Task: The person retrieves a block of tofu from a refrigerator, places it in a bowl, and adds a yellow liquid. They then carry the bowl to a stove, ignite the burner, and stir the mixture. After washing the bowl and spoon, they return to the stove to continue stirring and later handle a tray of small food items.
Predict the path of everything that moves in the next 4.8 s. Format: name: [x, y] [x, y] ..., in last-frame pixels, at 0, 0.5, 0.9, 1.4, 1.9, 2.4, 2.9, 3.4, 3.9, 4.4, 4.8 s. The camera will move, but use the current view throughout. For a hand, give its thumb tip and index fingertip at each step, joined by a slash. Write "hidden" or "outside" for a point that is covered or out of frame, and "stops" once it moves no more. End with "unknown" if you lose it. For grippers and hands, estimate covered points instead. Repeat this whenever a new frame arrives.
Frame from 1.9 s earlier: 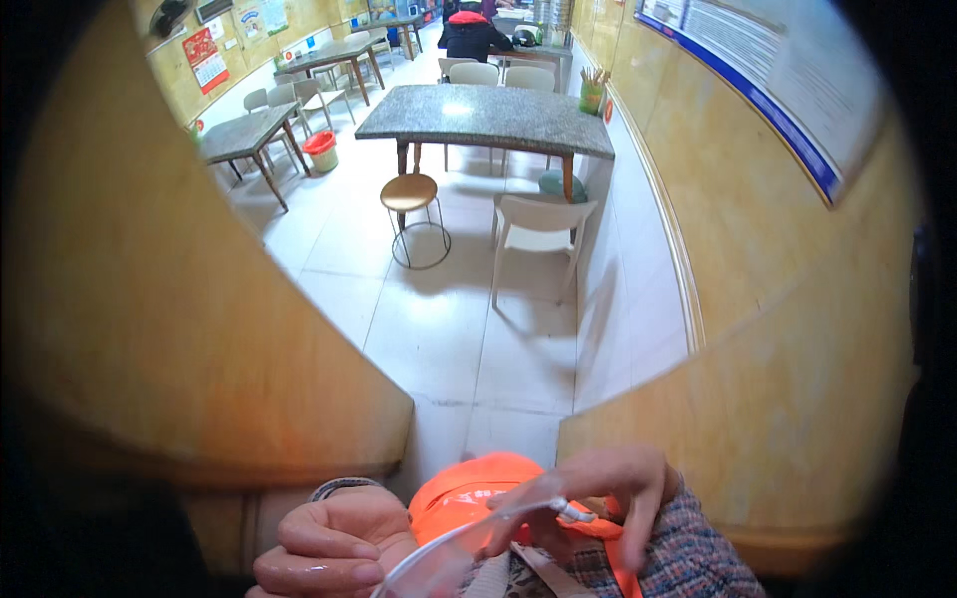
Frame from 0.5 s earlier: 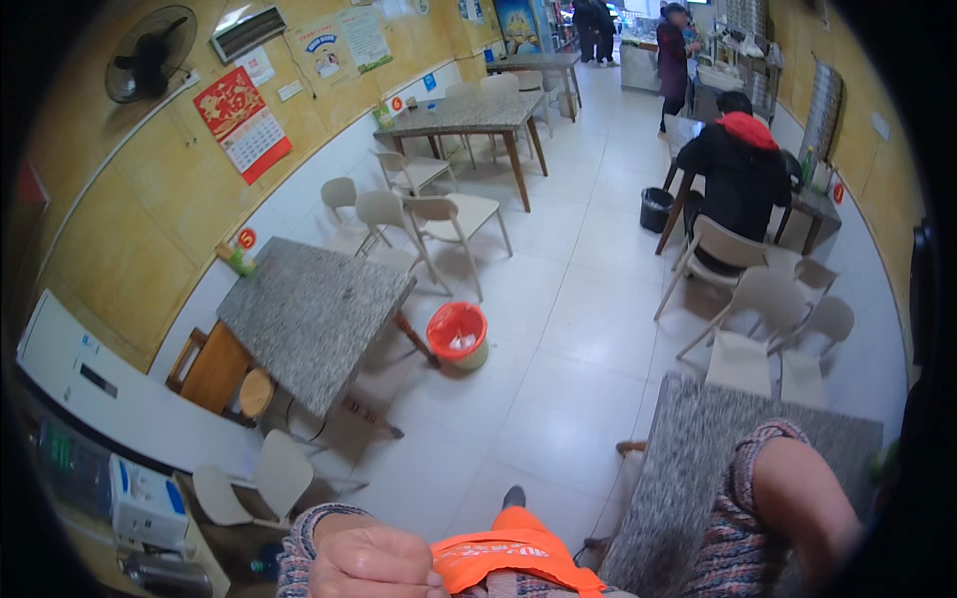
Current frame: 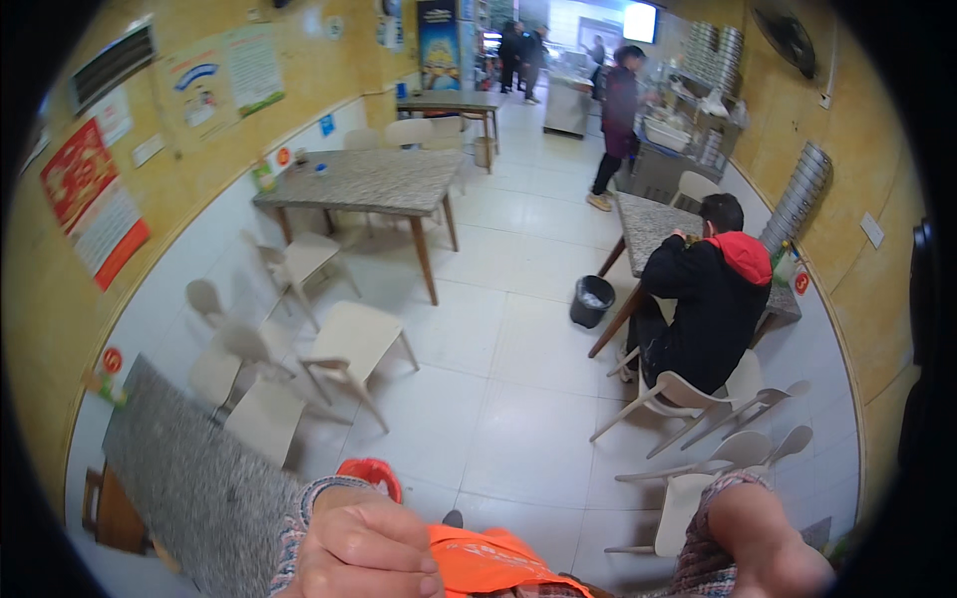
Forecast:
rectangular metal tray: hidden hidden hidden hidden hidden [564, 77] [564, 77] [564, 73] [592, 68] [610, 76] [612, 74]
white cloth: hidden hidden [564, 77] [564, 77] [564, 77] [564, 77] [564, 77] [563, 74] [592, 68] [606, 77] [606, 73]
left hand: outside [544, 103]/[533, 73] [537, 70]/[546, 63] [562, 60]/[565, 50] [564, 83]/[564, 80] [570, 90]/[569, 92] [562, 80]/[558, 86] [559, 80]/[557, 82] [579, 75]/[576, 78] [604, 81]/[605, 84] [604, 77]/[605, 80]

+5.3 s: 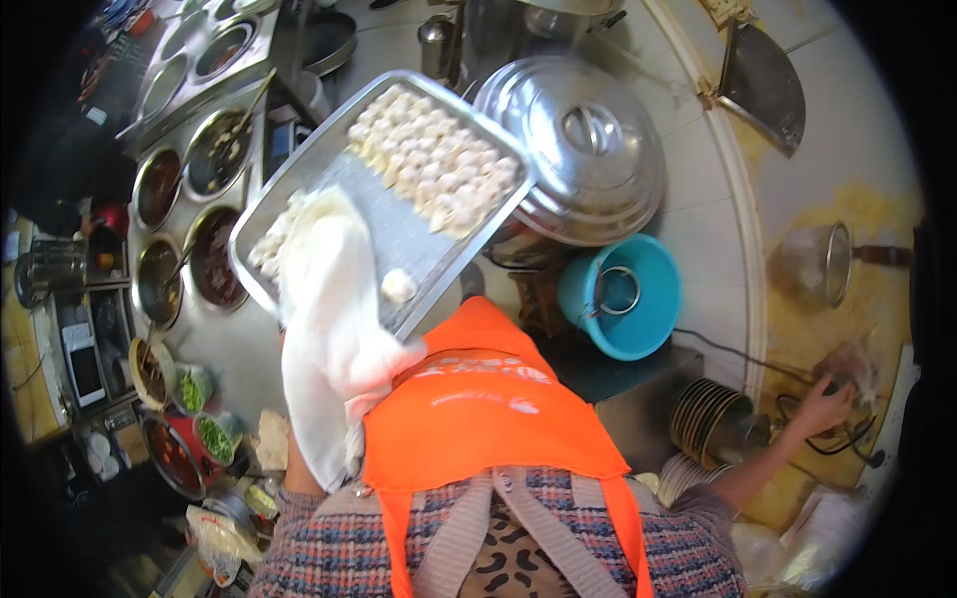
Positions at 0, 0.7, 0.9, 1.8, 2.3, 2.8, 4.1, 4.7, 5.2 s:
rectangular metal tray: [384, 209] [364, 154] [369, 154] [462, 171] [387, 86] [392, 107] [415, 163] [420, 161] [426, 160]
white cloth: [332, 329] [320, 278] [315, 260] [324, 242] [384, 310] [346, 297] [379, 300] stops
large round steel pot lid: [573, 147] [625, 230] [642, 264] [633, 251] stops
raw wonton: hidden hidden hidden hidden hidden [482, 95] [513, 149] [558, 117] hidden
left hand: [329, 340]/[354, 318] [338, 259]/[369, 243] [331, 252]/[362, 237] [343, 321]/[355, 292] [396, 273]/[392, 236] [310, 257]/[335, 231] [374, 262]/[370, 237] stops
right hand: [832, 370]/[849, 376] [659, 211]/[654, 217] [669, 248]/[662, 262] [580, 192]/[558, 181] [497, 159]/[488, 148] [524, 144]/[493, 137] [522, 147]/[524, 131] [547, 130]/[551, 115] [551, 120]/[545, 104]

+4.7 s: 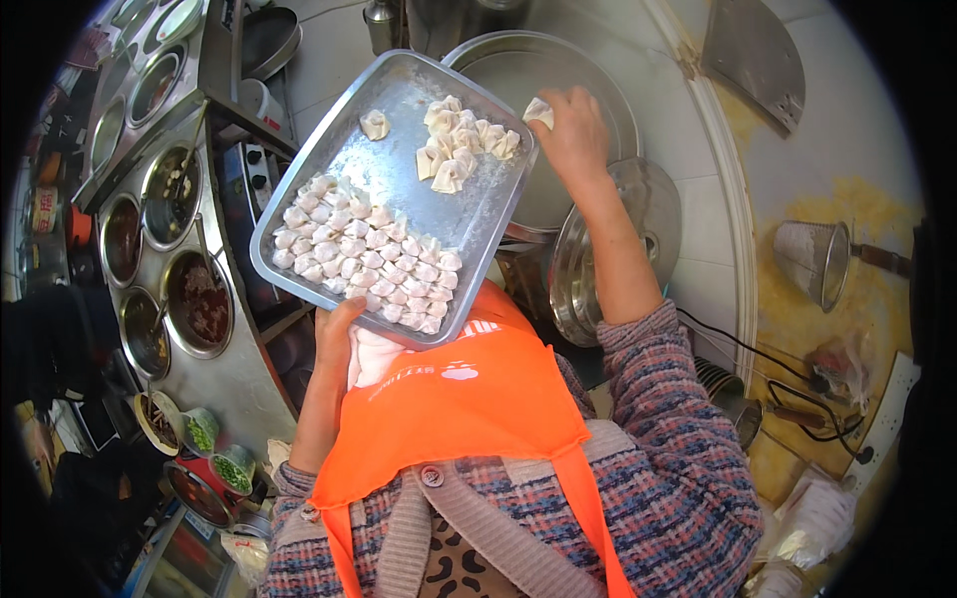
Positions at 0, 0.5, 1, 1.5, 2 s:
rectangular metal tray: [395, 199] [398, 197] [406, 192] [405, 194] [413, 191]
raw wonton: [490, 135] [490, 135] [526, 120] [575, 100] hidden
right hand: [526, 128]/[529, 111] [530, 117]/[522, 99] [529, 117]/[524, 111] [527, 121]/[519, 107] [501, 149]/[484, 128]

